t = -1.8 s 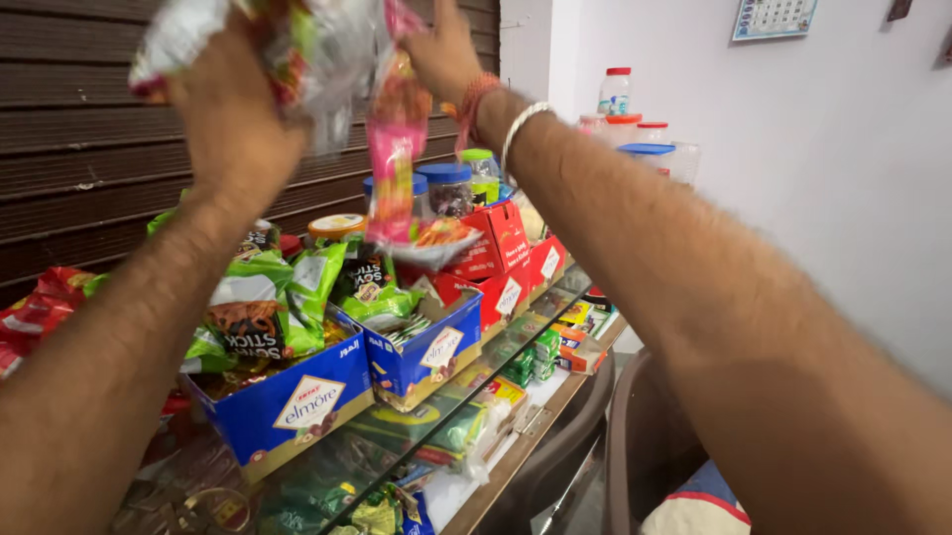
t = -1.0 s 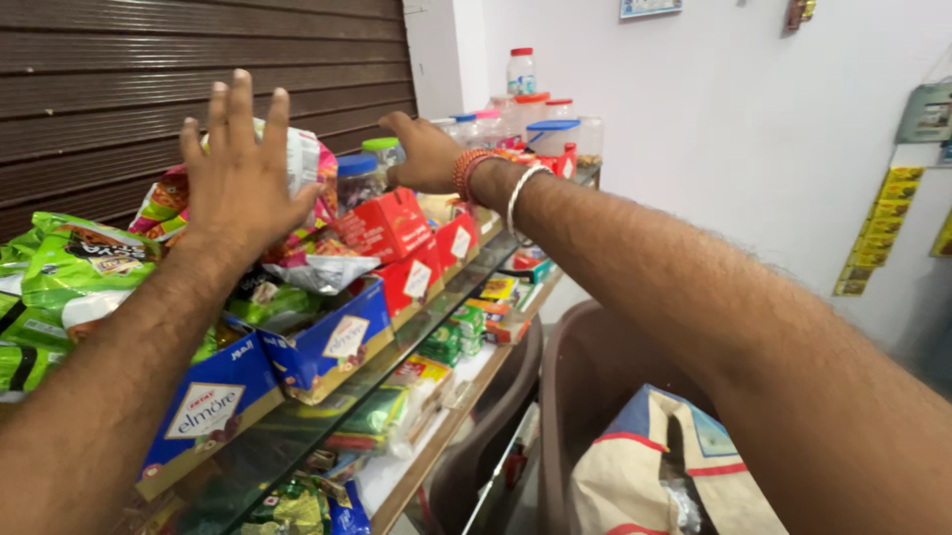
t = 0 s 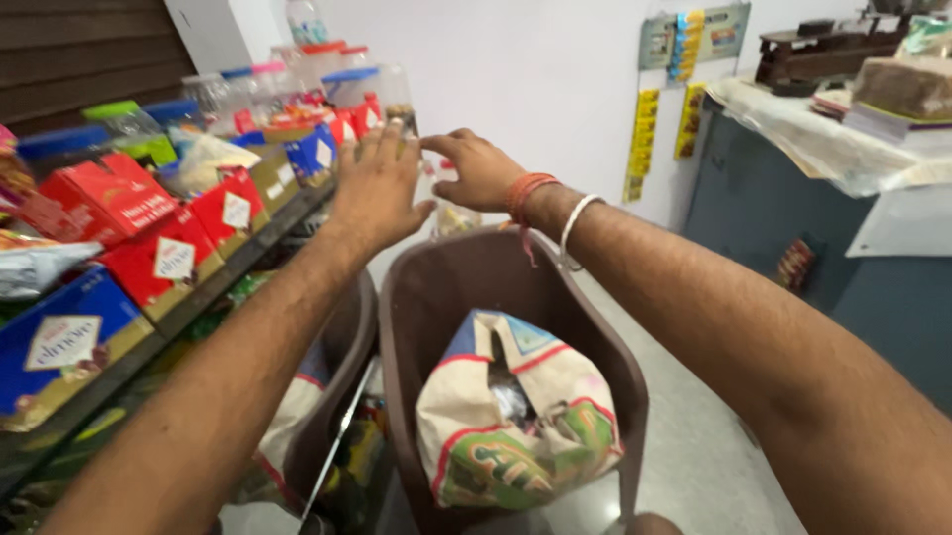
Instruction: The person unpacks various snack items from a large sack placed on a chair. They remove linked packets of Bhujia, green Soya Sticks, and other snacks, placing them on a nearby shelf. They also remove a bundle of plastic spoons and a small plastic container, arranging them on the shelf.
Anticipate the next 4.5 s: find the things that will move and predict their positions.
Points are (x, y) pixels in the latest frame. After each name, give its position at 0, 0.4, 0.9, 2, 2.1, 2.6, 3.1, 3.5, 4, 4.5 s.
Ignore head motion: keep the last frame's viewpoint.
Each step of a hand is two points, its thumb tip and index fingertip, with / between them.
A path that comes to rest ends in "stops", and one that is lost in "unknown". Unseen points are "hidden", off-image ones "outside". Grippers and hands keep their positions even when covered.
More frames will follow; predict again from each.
sleeve of plastic cups with long loose wrapper: (509, 398) (509, 398) (509, 398) (509, 398) (509, 398) (504, 399) (509, 356) (500, 296) (474, 248) (465, 233)
left hand: (428, 207)/(411, 140) (494, 294)/(484, 240) (509, 398)/(510, 367) (475, 449)/(464, 396) (469, 436)/(467, 400) (476, 451)/(468, 416) (500, 414)/(476, 380) (497, 358)/(466, 321) (456, 306)/(426, 274) (442, 284)/(411, 243)
right hand: (441, 191)/(421, 145) (490, 278)/(483, 242) (509, 390)/(506, 356) (533, 455)/(526, 400) (532, 455)/(525, 401) (528, 457)/(522, 406) (512, 391)/(522, 354) (495, 326)/(513, 314) (510, 241)/(528, 232) (512, 203)/(527, 187)

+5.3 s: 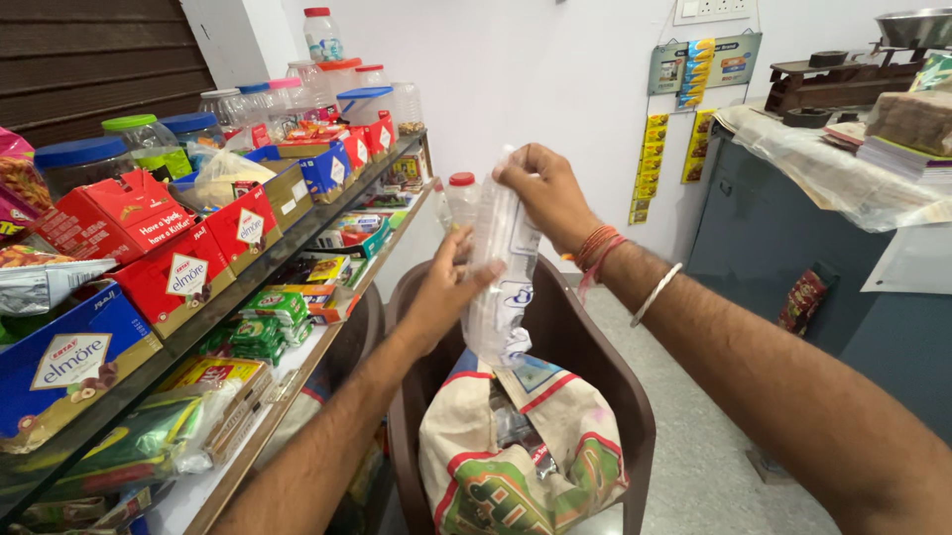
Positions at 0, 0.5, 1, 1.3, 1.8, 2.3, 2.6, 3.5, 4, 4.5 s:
sleeve of plastic cups with long loose wrapper: (503, 267) (526, 265) (523, 243) (530, 240) (508, 269) (520, 218) (512, 191) (521, 220) (509, 241) (494, 259)
left hand: (500, 272)/(475, 228) (503, 254)/(510, 238) (539, 263)/(524, 227) (548, 262)/(529, 225) (522, 226)/(509, 195) (524, 245)/(486, 199) (532, 264)/(505, 211) (518, 283)/(511, 256) (481, 329)/(483, 293) (472, 335)/(460, 291)
right hand: (498, 171)/(505, 178) (509, 125)/(511, 136) (537, 70)/(541, 85) (541, 68)/(551, 86) (494, 202)/(496, 157) (504, 108)/(515, 69) (522, 71)/(538, 36) (560, 104)/(583, 72) (619, 63)/(620, 54) (581, 104)/(575, 97)

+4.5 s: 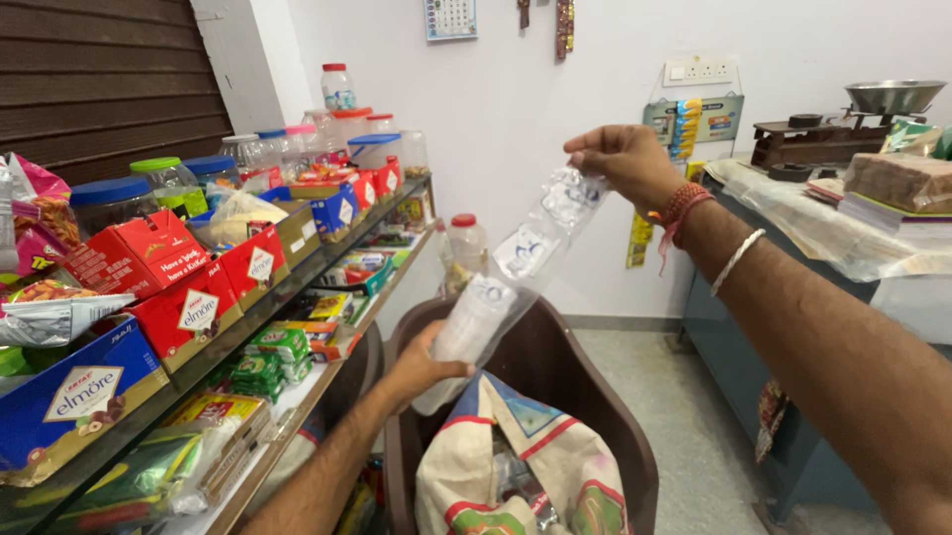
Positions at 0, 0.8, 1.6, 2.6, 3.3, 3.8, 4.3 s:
sleeve of plastic cups with long loose wrapper: (494, 297) (457, 290) (470, 277) (480, 299) (510, 311) (524, 316) (530, 316)
left hand: (471, 372)/(460, 328) (446, 350)/(416, 308) (465, 349)/(446, 315) (453, 290)/(462, 305) (519, 325)/(495, 281) (513, 297)/(505, 264) (501, 286)/(493, 263)
right hand: (576, 156)/(571, 149) (560, 210)/(546, 200) (611, 109)/(611, 106) (524, 304)/(548, 270) (524, 298)/(547, 250) (535, 283)/(556, 236) (550, 256)/(551, 258)

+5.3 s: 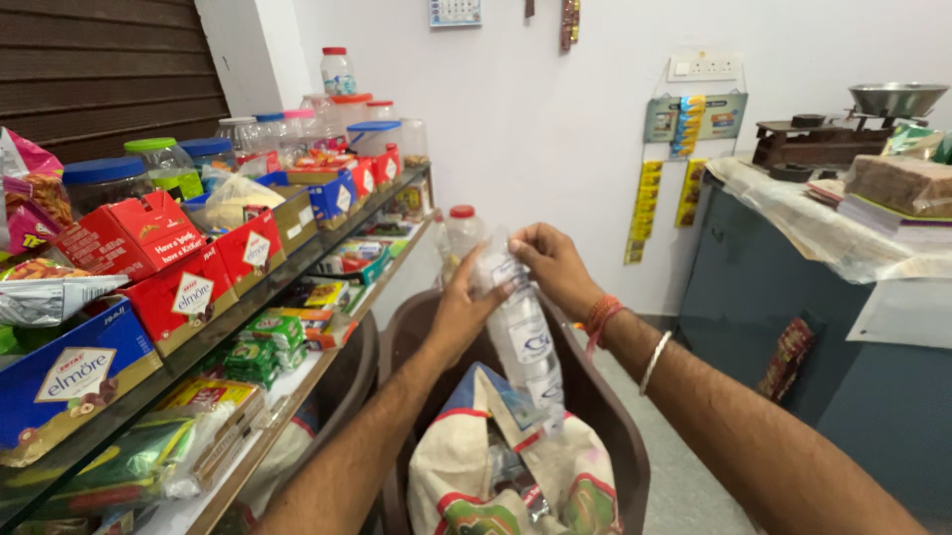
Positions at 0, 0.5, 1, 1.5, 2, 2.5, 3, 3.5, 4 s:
sleeve of plastic cups with long loose wrapper: (516, 320) (485, 360) (517, 321) (540, 306) (535, 307) (532, 306) (506, 286) (472, 307) (418, 308)
left hand: (510, 289)/(489, 249) (468, 284)/(475, 277) (499, 253)/(492, 241) (493, 354)/(496, 314) (492, 337)/(500, 310) (478, 341)/(488, 306) (458, 311)/(464, 280) (423, 337)/(439, 292) (410, 354)/(411, 284)
right hand: (514, 241)/(513, 245) (508, 288)/(509, 281) (502, 359)/(515, 334) (555, 272)/(580, 264) (580, 256)/(586, 256) (595, 260)/(648, 223) (573, 254)/(567, 265) (518, 249)/(511, 253) (417, 254)/(390, 270)

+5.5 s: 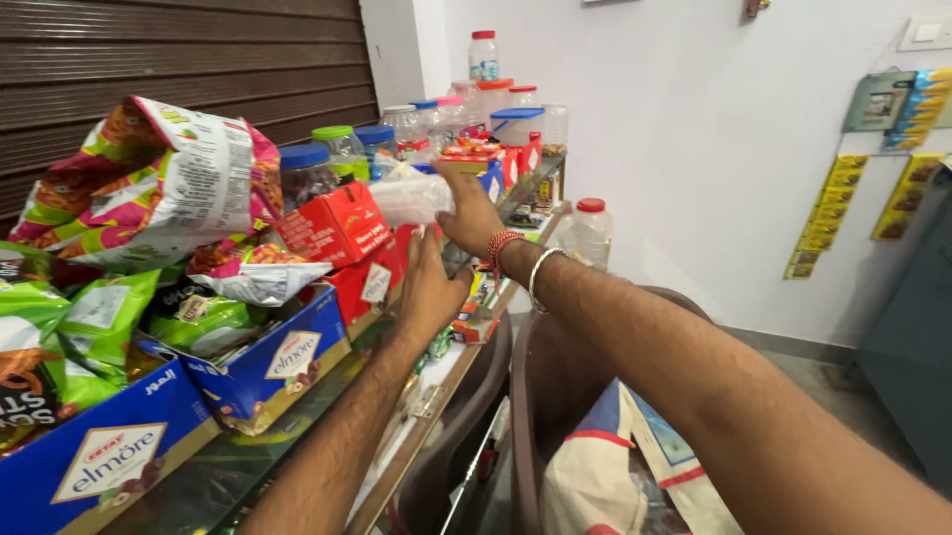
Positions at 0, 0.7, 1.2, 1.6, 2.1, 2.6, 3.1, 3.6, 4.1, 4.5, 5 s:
printed cream cloth sack: (632, 476) (632, 476) (652, 507) (648, 498) (654, 506) (662, 504) (676, 523) stops
slim sleeve of plastic cups: hidden hidden hidden hidden outside (631, 515) (614, 481) (596, 414) (579, 396) (571, 365) (589, 333)
left hand: (467, 270)/(428, 223) (610, 357)/(592, 301) (657, 491)/(657, 451) outside/(633, 534) outside outside/(612, 522) (617, 504)/(596, 467) (590, 403)/(557, 395) (538, 378)/(529, 383) (560, 355)/(571, 355) (537, 320)/(533, 313)
right hand: (436, 215)/(431, 162) (603, 330)/(599, 304) (651, 471)/(646, 444) outside/(643, 516) outside (631, 523)/(634, 525) (634, 477)/(627, 463) (617, 454)/(644, 422) (632, 409)/(666, 393) (632, 395)/(626, 384) (667, 344)/(653, 353)

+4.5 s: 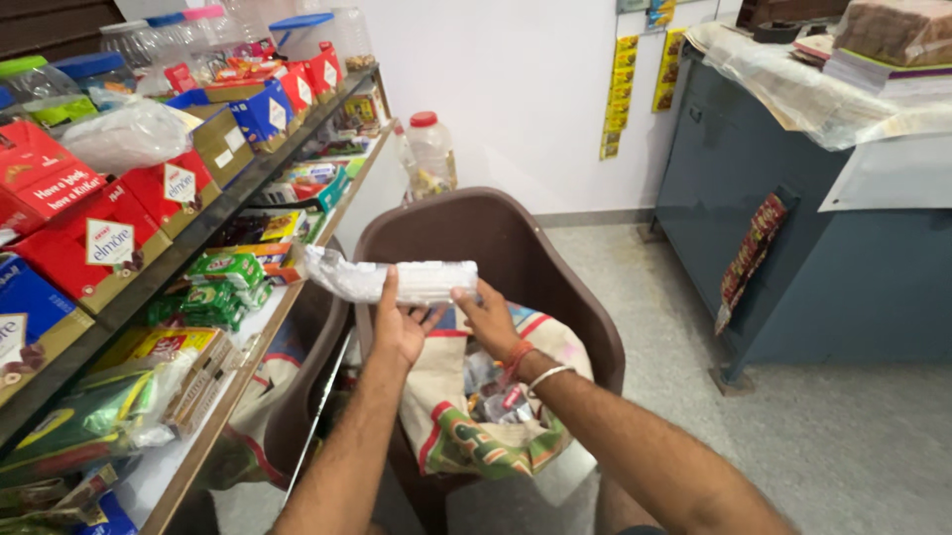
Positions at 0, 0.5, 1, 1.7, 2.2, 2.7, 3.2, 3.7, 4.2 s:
slim sleeve of plastic cups: (402, 281) (407, 246) (349, 224) (257, 110) (156, 75) (135, 114) (145, 113) stops
left hand: (388, 274)/(408, 272) (354, 246)/(355, 242) (286, 232)/(293, 225) (292, 212)/(242, 167) (254, 217)/(207, 175) (240, 207)/(221, 155) (260, 212)/(227, 146) (359, 200)/(328, 134) (478, 304)/(467, 250)
right hand: (455, 291)/(453, 285) (472, 240)/(468, 250) (428, 205)/(428, 198) (340, 129)/(369, 94) (202, 80)/(236, 32) (142, 73)/(172, 50) (219, 101)/(241, 85) (357, 174)/(343, 131) (476, 286)/(475, 251)

